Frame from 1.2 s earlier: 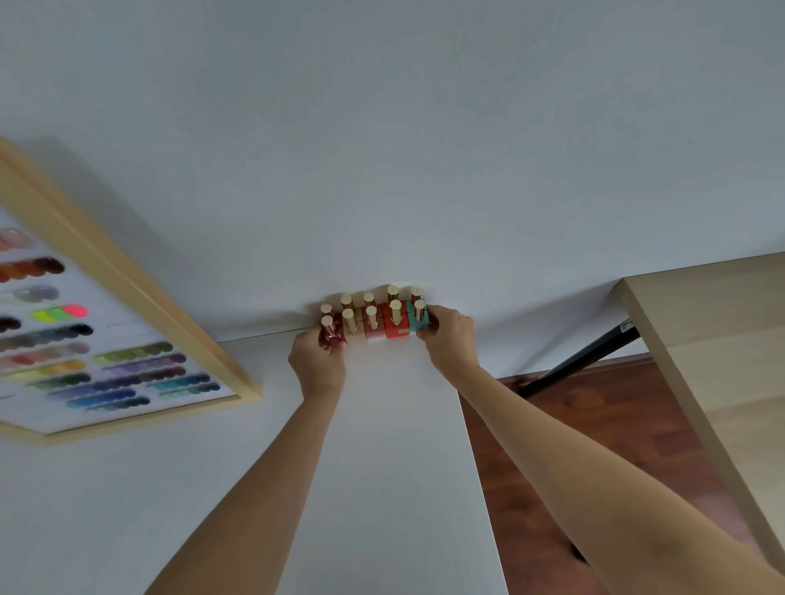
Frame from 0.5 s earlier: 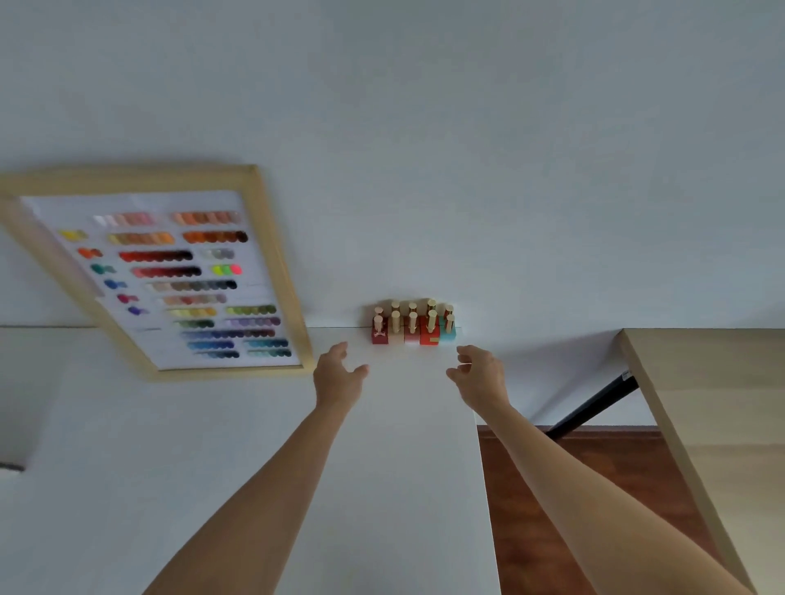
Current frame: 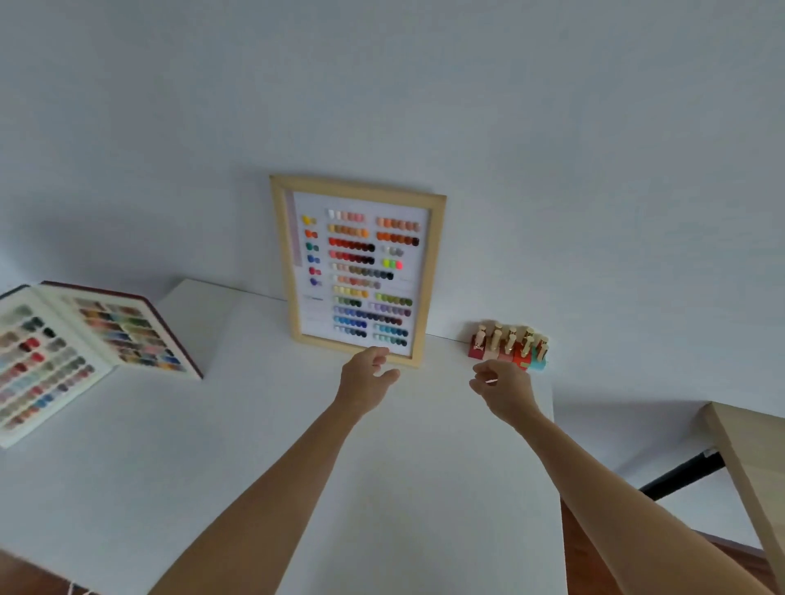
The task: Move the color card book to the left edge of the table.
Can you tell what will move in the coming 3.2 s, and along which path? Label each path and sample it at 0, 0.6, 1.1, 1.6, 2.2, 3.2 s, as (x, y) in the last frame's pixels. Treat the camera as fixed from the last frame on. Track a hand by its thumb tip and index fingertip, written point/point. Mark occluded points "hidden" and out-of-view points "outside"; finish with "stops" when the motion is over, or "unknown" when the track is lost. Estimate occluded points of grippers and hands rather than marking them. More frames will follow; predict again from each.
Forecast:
open color card book with dark red cover: (81, 341) (81, 341) (81, 341) (78, 339) (135, 295) (196, 262)
left hand: (396, 371)/(386, 352) (108, 385)/(108, 363) outside outside (17, 272)/(20, 274) (110, 231)/(111, 232)
right hand: (475, 382)/(477, 370) (224, 376)/(228, 367) (125, 310)/(143, 288) (124, 297)/(129, 300) (172, 259)/(180, 266) (228, 237)/(235, 240)

